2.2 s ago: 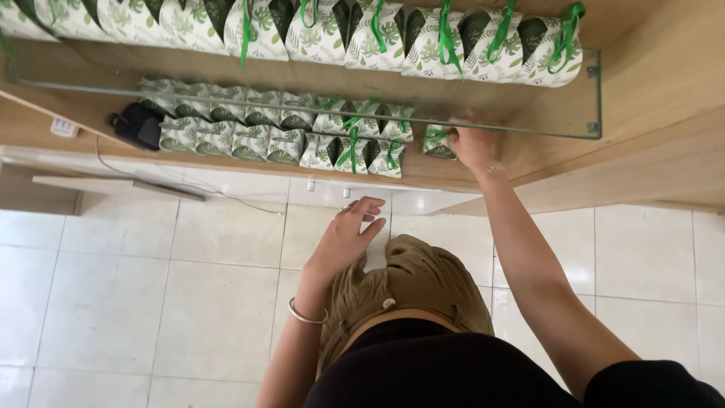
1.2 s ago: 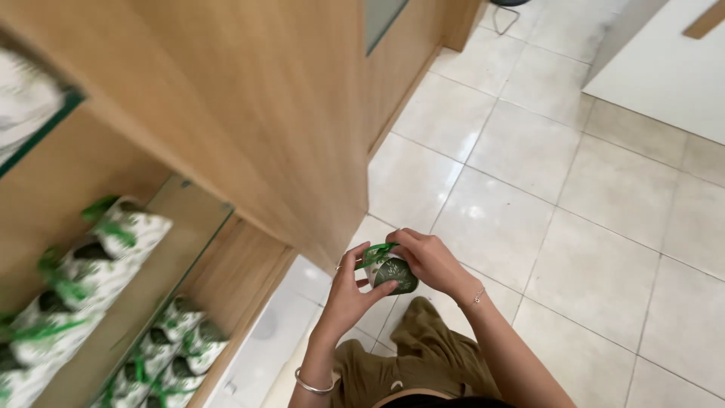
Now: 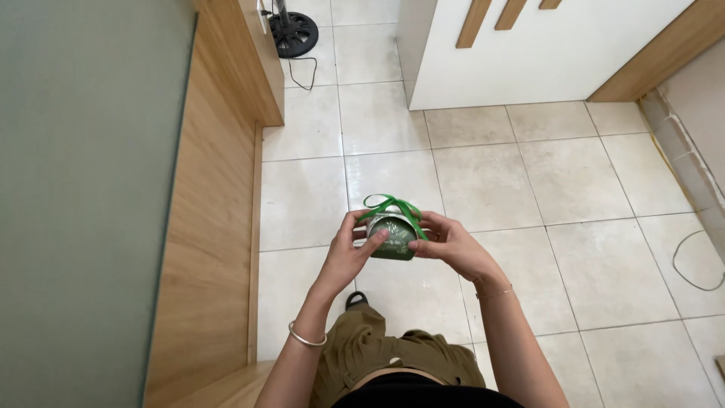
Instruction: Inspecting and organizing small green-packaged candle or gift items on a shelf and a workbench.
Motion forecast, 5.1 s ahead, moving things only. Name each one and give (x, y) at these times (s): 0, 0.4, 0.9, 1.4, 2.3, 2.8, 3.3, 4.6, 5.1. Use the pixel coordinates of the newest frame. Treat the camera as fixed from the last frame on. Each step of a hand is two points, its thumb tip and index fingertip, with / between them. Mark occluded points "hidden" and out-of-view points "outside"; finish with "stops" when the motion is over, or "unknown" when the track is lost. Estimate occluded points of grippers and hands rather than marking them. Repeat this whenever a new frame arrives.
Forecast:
green leaf-print gift box with ribbon: (392, 235) (374, 125) outside outside outside outside outside outside outside
left hand: (386, 232)/(374, 213) (362, 132)/(352, 121) outside outside outside outside outside outside outside
right hand: (410, 245)/(406, 215) (393, 121)/(389, 111) outside outside outside outside outside outside outside

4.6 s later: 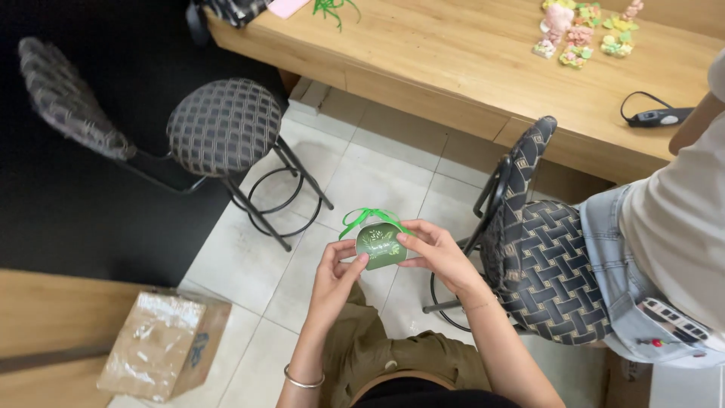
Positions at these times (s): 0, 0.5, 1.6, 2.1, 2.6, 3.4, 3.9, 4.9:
green leaf-print gift box with ribbon: (381, 244) (349, 97) outside outside outside outside outside outside
left hand: (365, 258)/(355, 243) (341, 125)/(337, 109) (448, 18)/outside outside outside outside outside outside
right hand: (403, 236)/(395, 227) (379, 119)/(378, 113) (476, 2)/outside outside outside outside (502, 3)/outside (479, 15)/(472, 13)

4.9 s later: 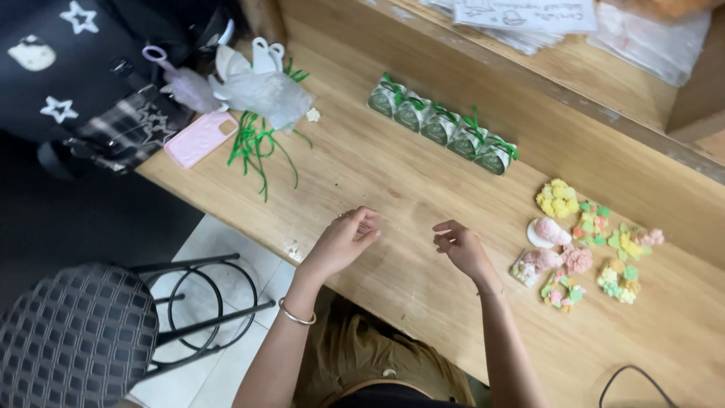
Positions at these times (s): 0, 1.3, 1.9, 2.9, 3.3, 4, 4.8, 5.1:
left hand: (378, 233)/(376, 217) outside outside outside outside outside unknown
right hand: (442, 240)/(436, 229) outside outside outside outside outside outside outside

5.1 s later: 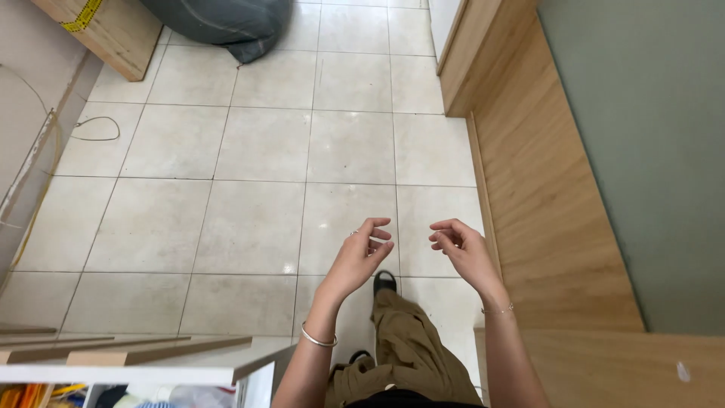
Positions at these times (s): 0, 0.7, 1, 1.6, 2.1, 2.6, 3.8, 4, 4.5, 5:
left hand: (390, 243)/(387, 222) (382, 55)/(378, 48) outside outside outside outside outside outside outside outside
right hand: (438, 234)/(432, 230) (422, 44)/(416, 45) outside outside outside outside outside outside outside outside

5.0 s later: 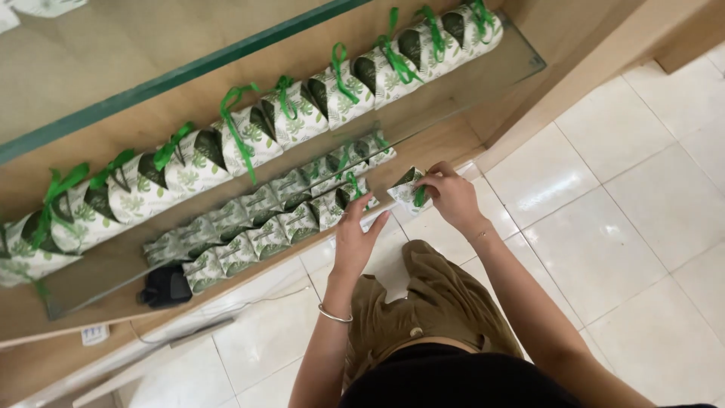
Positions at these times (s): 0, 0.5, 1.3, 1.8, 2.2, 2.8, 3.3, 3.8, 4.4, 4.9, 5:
green leaf-print gift box with ribbon: (410, 193) (504, 228) outside outside outside outside outside outside outside outside outside
left hand: (388, 214)/(370, 194) (499, 243)/(500, 203) outside outside outside outside outside outside outside outside outside
right hand: (430, 192)/(418, 186) (518, 236)/(514, 225) outside outside outside outside outside outside outside outside outside

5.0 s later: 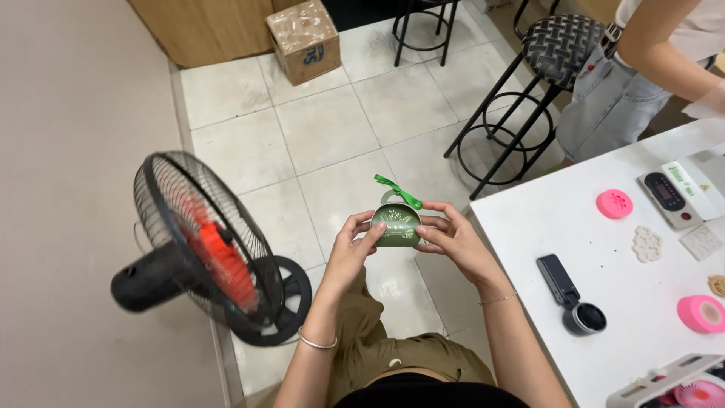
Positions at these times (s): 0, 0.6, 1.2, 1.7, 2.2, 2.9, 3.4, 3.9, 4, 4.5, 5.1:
green leaf-print gift box with ribbon: (397, 224) (382, 63) outside outside outside outside outside outside outside outside outside
left hand: (381, 226)/(373, 213) (370, 53)/(370, 61) outside outside outside outside outside outside outside outside outside
right hand: (421, 228)/(421, 206) (400, 61)/(406, 59) outside outside outside outside outside outside outside outside outside

